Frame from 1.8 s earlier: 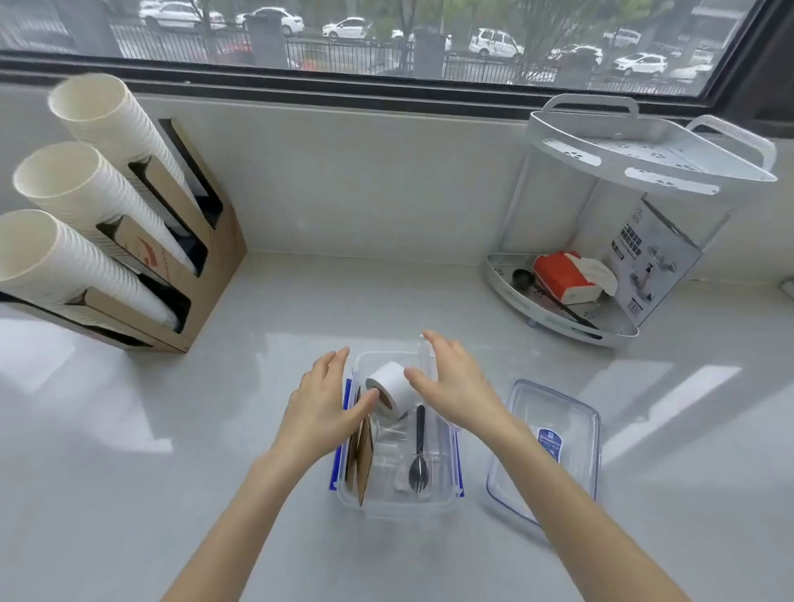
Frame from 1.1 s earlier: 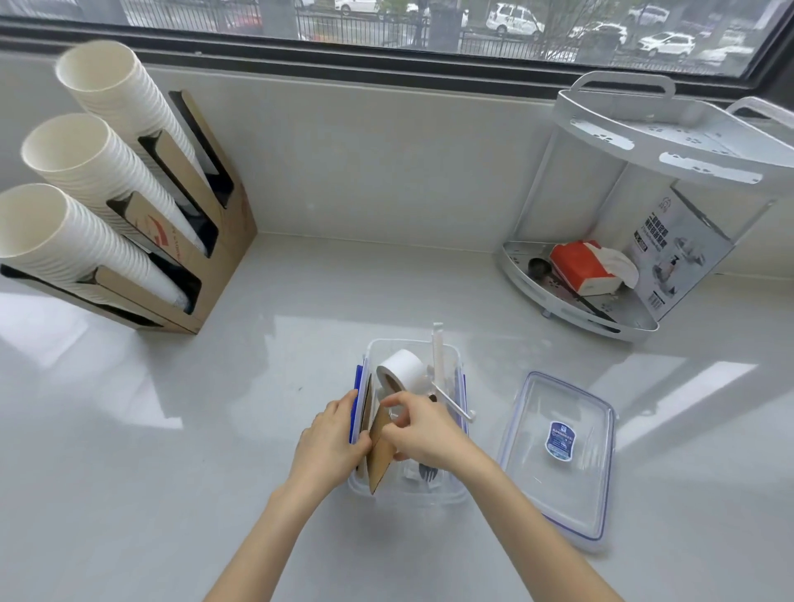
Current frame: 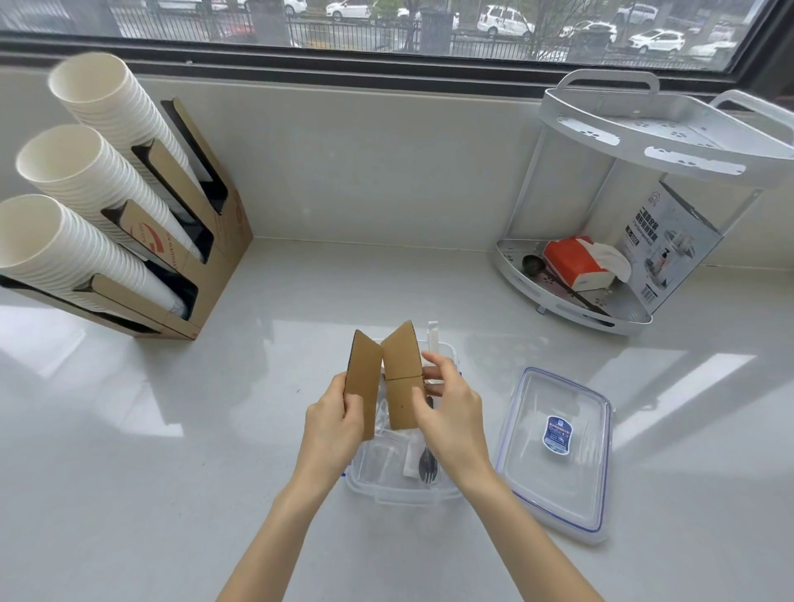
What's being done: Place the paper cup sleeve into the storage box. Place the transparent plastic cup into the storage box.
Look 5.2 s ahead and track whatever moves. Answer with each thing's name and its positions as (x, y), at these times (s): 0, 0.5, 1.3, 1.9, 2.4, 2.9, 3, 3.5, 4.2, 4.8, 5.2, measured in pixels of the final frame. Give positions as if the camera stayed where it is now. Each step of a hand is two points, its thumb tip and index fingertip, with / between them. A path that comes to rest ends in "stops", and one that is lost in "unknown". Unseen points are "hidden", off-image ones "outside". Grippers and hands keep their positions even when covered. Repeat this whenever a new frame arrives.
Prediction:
brown paper cup sleeve: (362, 382) (368, 377) (359, 381) (363, 409) (361, 426) (361, 406) stops
brown paper cup sleeve: (403, 376) (374, 376) (365, 381) (367, 409) (364, 426) (365, 406) stops
small transparent plastic cup: (389, 451) (389, 451) (389, 451) (389, 451) (389, 451) (389, 451) (389, 451) (383, 451) (386, 421) (392, 418) (386, 415)
small transparent plastic cup: (394, 409) (394, 409) (394, 409) (394, 409) (394, 409) (394, 409) (394, 409) (389, 407) (409, 385) (395, 411) (388, 409)
left hand: (347, 393)/(368, 393) (372, 368)/(375, 367) (371, 385)/(363, 381) (370, 412)/(364, 407) (367, 416)/(351, 397) (392, 433)/(386, 419) (389, 438)/(383, 423) (390, 439)/(387, 414) (400, 429)/(401, 429) (406, 425)/(393, 385) (392, 418)/(379, 384)
right hand: (416, 383)/(415, 349) (370, 408)/(368, 370) (357, 431)/(362, 375) (351, 450)/(362, 395) (379, 429)/(371, 406) (412, 415)/(384, 383) (405, 420)/(373, 394) (410, 407)/(404, 402) (429, 390)/(428, 393) (406, 424)/(391, 414) (460, 377)/(443, 370)

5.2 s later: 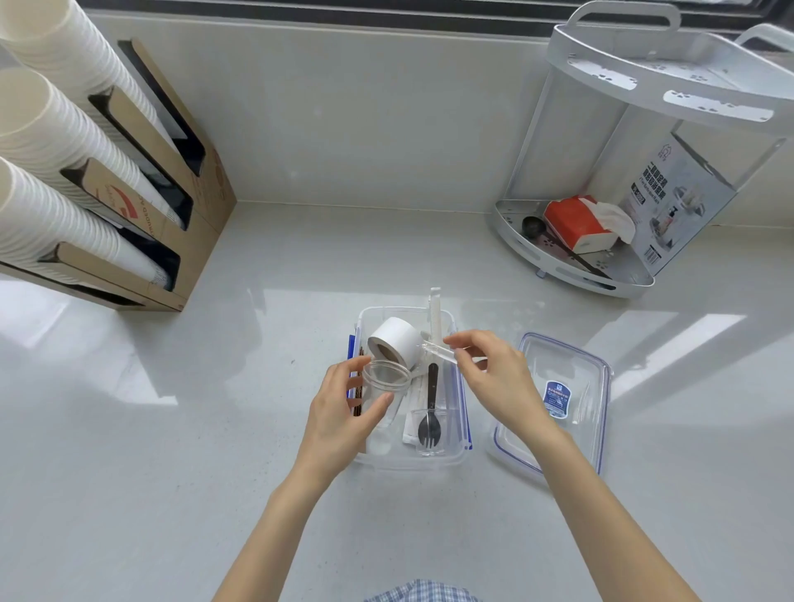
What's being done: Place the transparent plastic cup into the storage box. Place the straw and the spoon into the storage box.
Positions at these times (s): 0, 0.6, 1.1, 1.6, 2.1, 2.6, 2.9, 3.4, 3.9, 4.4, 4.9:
small transparent plastic cup: (385, 389) (378, 386) (377, 390) (384, 390) (386, 391) (390, 396) (390, 395) (387, 399) (384, 427) stops
small transparent plastic cup: (386, 381) (378, 379) (377, 382) (384, 382) (386, 384) (392, 390) (390, 389) (387, 394) (384, 422) stops
small transparent plastic cup: (429, 428) (429, 428) (428, 415) (455, 387) (469, 356) (409, 354) (392, 380) (387, 388) (384, 417) stops
left hand: (389, 389)/(376, 354) (381, 383)/(362, 350) (380, 385)/(361, 353) (385, 387)/(369, 355) (387, 388)/(372, 355) (399, 394)/(389, 360) (400, 393)/(385, 356) (398, 387)/(393, 357) (378, 397)/(383, 377) (375, 391)/(382, 375) (374, 344)/(371, 314)
right hand: (459, 345)/(441, 339) (424, 408)/(412, 399) (439, 380)/(416, 391) (462, 363)/(439, 368) (481, 336)/(462, 335) (438, 335)/(420, 335) (409, 370)/(392, 372) (401, 379)/(383, 371) (394, 402)/(378, 392) (390, 393)/(382, 387) (394, 349)/(407, 317)

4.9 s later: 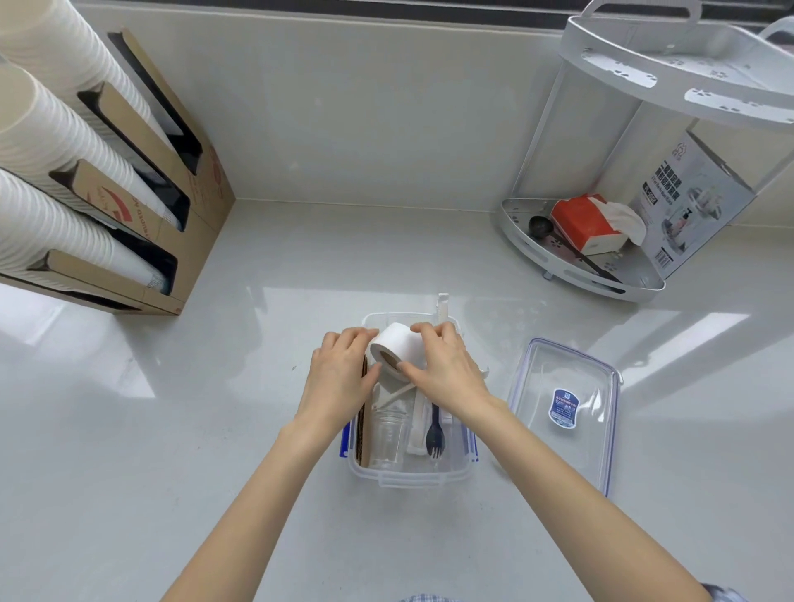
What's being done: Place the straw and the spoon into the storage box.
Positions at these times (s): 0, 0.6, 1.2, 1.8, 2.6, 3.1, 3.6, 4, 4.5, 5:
white paper-wrapped straw: hidden hidden hidden (445, 363) (466, 337) (460, 338) (394, 319) (401, 317) (421, 330) (372, 329)
pair of white paper-wrapped straws: (443, 317) (443, 317) (443, 317) (443, 317) (443, 317) (443, 317) (443, 317) (445, 304) (428, 333) (369, 338)
left hand: (378, 353)/(375, 321) (390, 338)/(389, 312) (415, 366)/(392, 328) (406, 361)/(397, 310) (405, 353)/(401, 320) (448, 351)/(448, 343) (399, 326)/(406, 327) (401, 321)/(413, 328) (424, 333)/(442, 347) (376, 329)/(386, 343)
right hand: (399, 358)/(412, 323) (402, 342)/(413, 327) (415, 339)/(418, 335) (455, 364)/(453, 355) (479, 338)/(482, 335) (456, 318)/(467, 329) (434, 315)/(450, 304) (449, 280)/(454, 302) (429, 287)/(432, 307) (437, 383)/(433, 366)

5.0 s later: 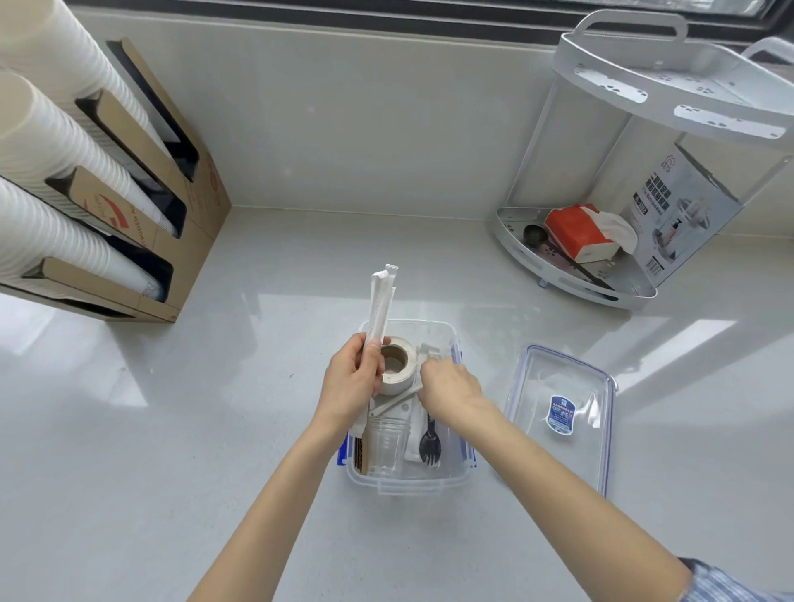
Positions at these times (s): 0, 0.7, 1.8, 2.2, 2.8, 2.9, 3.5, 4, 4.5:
white paper-wrapped straw: (371, 338) (369, 344) (367, 342) (368, 348) (359, 339) (379, 349) (441, 396) (443, 410) (441, 411)
pair of white paper-wrapped straws: (375, 348) (369, 354) (368, 352) (368, 358) (366, 350) (384, 360) (444, 400) (446, 413) (446, 414)
black plastic spork in clear wrapper: (431, 428) (424, 385) (406, 392) (399, 393) (453, 324) (471, 311) (511, 334) (504, 341) (498, 347)
white plastic spoon: (402, 397) (402, 397) (392, 397) (390, 397) (435, 329) (454, 323) (494, 350) (484, 354) (477, 360)
left hand: (375, 338)/(385, 351) (371, 342)/(381, 356) (369, 341)/(381, 352) (370, 348)/(384, 356) (365, 342)/(386, 343) (380, 351)/(400, 360) (443, 416)/(432, 374) (463, 389)/(421, 381) (464, 389)/(436, 388)
right hand: (436, 390)/(431, 374) (449, 347)/(444, 329) (430, 374)/(427, 348) (434, 370)/(424, 358) (459, 344)/(455, 351) (465, 341)/(456, 345) (492, 359)/(484, 361) (484, 368)/(476, 369) (481, 374)/(472, 374)

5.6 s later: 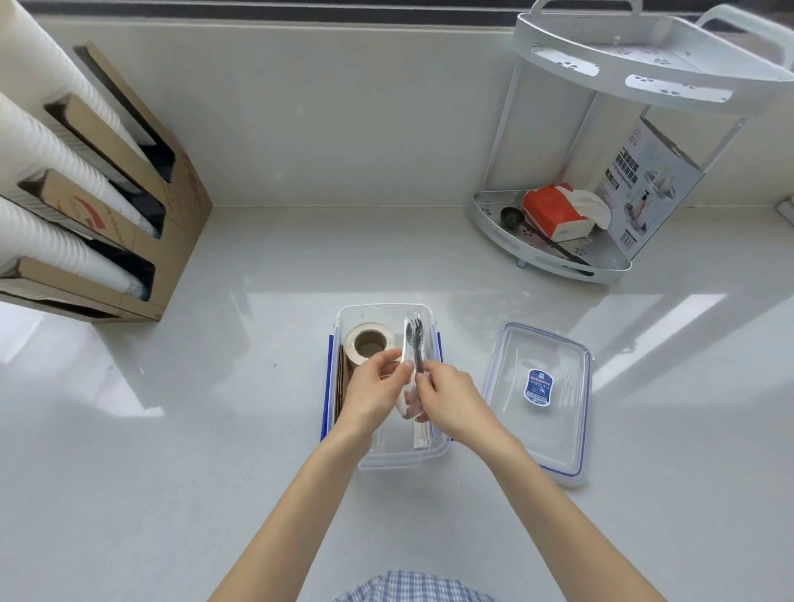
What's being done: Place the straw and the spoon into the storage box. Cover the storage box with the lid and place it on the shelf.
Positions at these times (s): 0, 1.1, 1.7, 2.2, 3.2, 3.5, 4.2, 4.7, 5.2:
clear lid with blue rim and label: (537, 398) (537, 398) (535, 399) (537, 398) (404, 371) (388, 376) stops
black plastic spork in clear wrapper: (418, 351) (412, 389) (412, 389) (412, 389) hidden hidden hidden hidden hidden
white plastic spoon: (406, 366) (401, 409) (401, 409) (401, 409) hidden hidden hidden hidden hidden
left hand: (408, 362)/(405, 353) (407, 361)/(422, 356) (508, 393)/(491, 367) (517, 406)/(492, 389) (358, 398)/(338, 366) (345, 409)/(326, 378) (342, 401)/(330, 374) (340, 401)/(328, 369) (342, 398)/(332, 366)
right hand: (420, 371)/(408, 388) (440, 361)/(424, 355) (578, 415)/(586, 402) (579, 424)/(579, 431) (453, 391)/(453, 363) (436, 401)/(438, 368) (431, 389)/(442, 360) (427, 389)/(448, 376) (432, 387)/(445, 370)

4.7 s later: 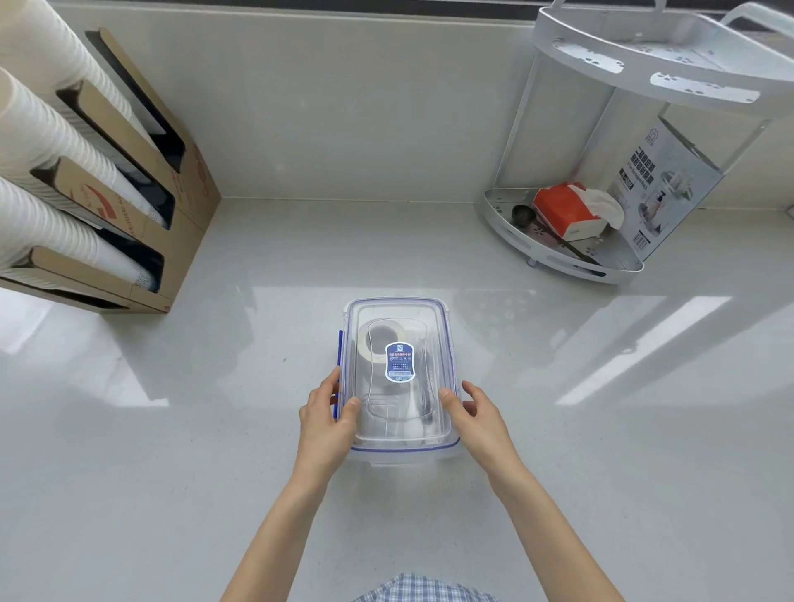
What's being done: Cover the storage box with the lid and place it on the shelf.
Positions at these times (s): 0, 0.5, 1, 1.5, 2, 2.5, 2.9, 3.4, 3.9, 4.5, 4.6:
clear storage box with blue latches: (398, 386) (398, 386) (398, 386) (398, 386) (398, 386) (405, 385) (457, 327) (598, 174) (716, 13) outside outside
clear lid with blue rim and label: (399, 372) (400, 371) (399, 371) (399, 371) (400, 371) (406, 370) (457, 311) (604, 131) outside outside outside
white label roll: (381, 341) (381, 341) (381, 341) (381, 341) (381, 341) (383, 343) (418, 286) (518, 122) hidden hidden hidden
left hand: (353, 396)/(341, 364) (356, 393)/(346, 361) (360, 396)/(339, 361) (357, 395)/(337, 366) (359, 391)/(342, 362) (369, 398)/(357, 372) (413, 343)/(403, 314) (545, 192)/(532, 178) outside outside outside
right hand: (441, 386)/(460, 373) (446, 384)/(458, 368) (451, 377)/(458, 359) (451, 377)/(460, 357) (447, 381)/(458, 360) (453, 398)/(448, 393) (525, 329)/(513, 314) (695, 142)/(662, 136) outside outside outside

